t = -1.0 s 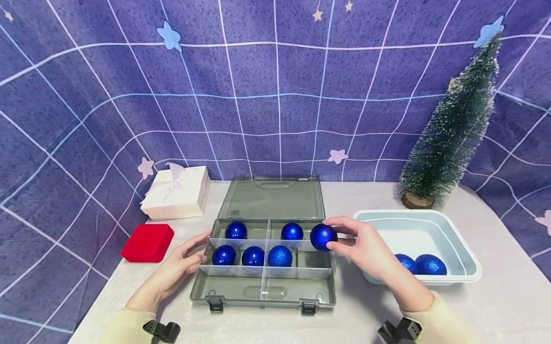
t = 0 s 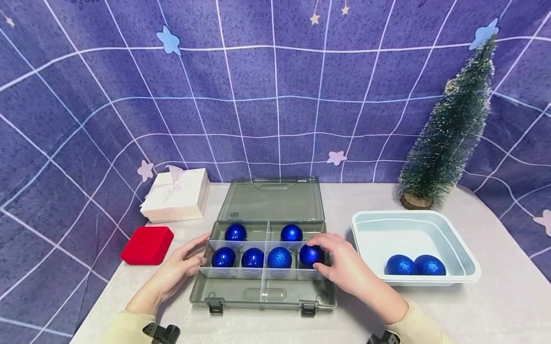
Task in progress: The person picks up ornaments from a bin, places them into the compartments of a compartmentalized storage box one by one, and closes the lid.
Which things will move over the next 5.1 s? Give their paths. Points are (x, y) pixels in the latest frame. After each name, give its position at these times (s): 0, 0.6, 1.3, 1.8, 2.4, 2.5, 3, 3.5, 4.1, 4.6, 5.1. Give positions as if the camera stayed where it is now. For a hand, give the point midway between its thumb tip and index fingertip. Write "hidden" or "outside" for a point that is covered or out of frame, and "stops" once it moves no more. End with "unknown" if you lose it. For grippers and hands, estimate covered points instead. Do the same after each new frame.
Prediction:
glittery blue ball ornament: (400, 267) (400, 267) (400, 267) (402, 265) (399, 258) (396, 250) (383, 240) (347, 238) (293, 247) (251, 267) (237, 278)
right hand: (305, 255) (327, 244) (384, 241) (394, 262) (392, 255) (390, 249) (381, 237) (345, 236) (288, 246) (245, 265) (229, 276)

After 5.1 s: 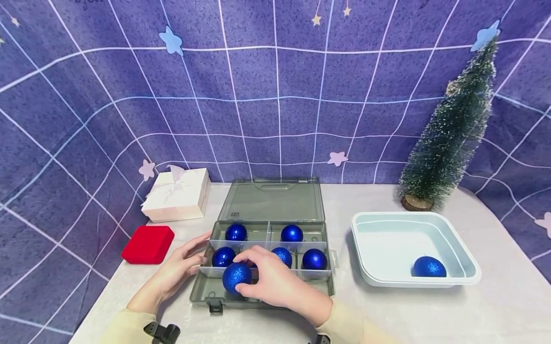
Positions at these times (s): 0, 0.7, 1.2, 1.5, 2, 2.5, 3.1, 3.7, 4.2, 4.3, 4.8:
glittery blue ball ornament: (429, 268) (429, 268) (429, 268) (429, 268) (429, 268) (429, 268) (429, 268) (429, 267) (429, 267) (426, 267) (400, 239)
right hand: (229, 275) (225, 283) (234, 276) (259, 277) (332, 269) (397, 246) (406, 251) (411, 257) (419, 262) (416, 260) (395, 233)

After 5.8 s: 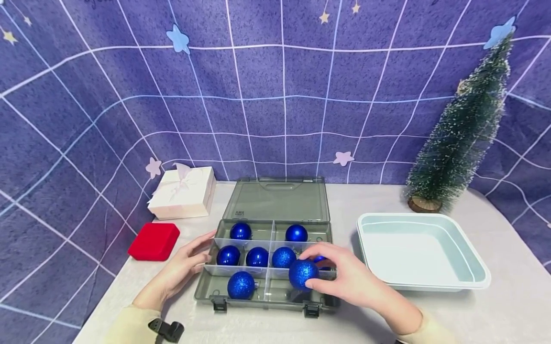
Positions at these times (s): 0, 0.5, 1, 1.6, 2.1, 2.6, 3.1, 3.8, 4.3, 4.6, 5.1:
glittery blue ball ornament: (303, 274) (299, 284) (297, 285) stops
hinged lid of grey compartment storage box: (277, 200) (277, 200) (277, 200) (277, 200) (277, 200) (277, 200) (277, 200) (277, 195) (275, 185) (273, 183) (270, 198)
left hand: (206, 245) (206, 245) (206, 245) (206, 244) (201, 204) (216, 183) (225, 188) (220, 186) (211, 176) (205, 175) (194, 189)
right hand: (296, 271) (289, 283) (286, 285) (292, 276) (327, 205) (327, 179) (322, 192) (318, 193) (325, 187) (330, 189) (337, 192)

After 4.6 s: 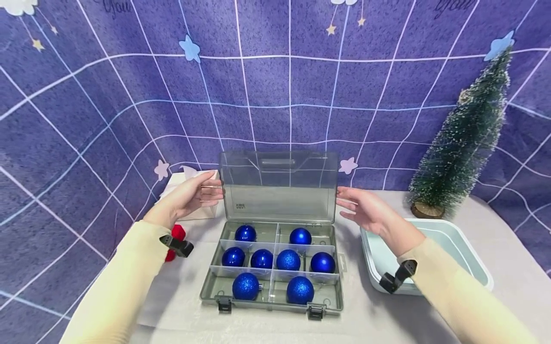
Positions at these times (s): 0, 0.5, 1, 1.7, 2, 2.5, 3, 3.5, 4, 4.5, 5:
hinged lid of grey compartment storage box: (279, 186) (277, 200) (275, 220) (274, 256) (274, 261) stops
left hand: (212, 178) (202, 192) (191, 219) (193, 270) (197, 282) (220, 275) (282, 308) (285, 312) stops
right hand: (334, 193) (342, 196) (342, 226) (338, 283) (335, 293) (346, 296) (333, 321) (321, 324) (320, 325) (308, 304) (306, 300)

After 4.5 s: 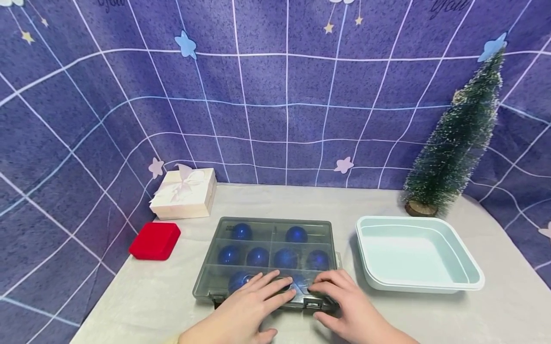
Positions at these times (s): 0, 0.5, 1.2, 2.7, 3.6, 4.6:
left hand: (282, 310) (284, 312) (222, 302) (197, 305) (195, 308) (194, 310)
right hand: (304, 302) (302, 298) (302, 299) (225, 321) (213, 320) (215, 299)

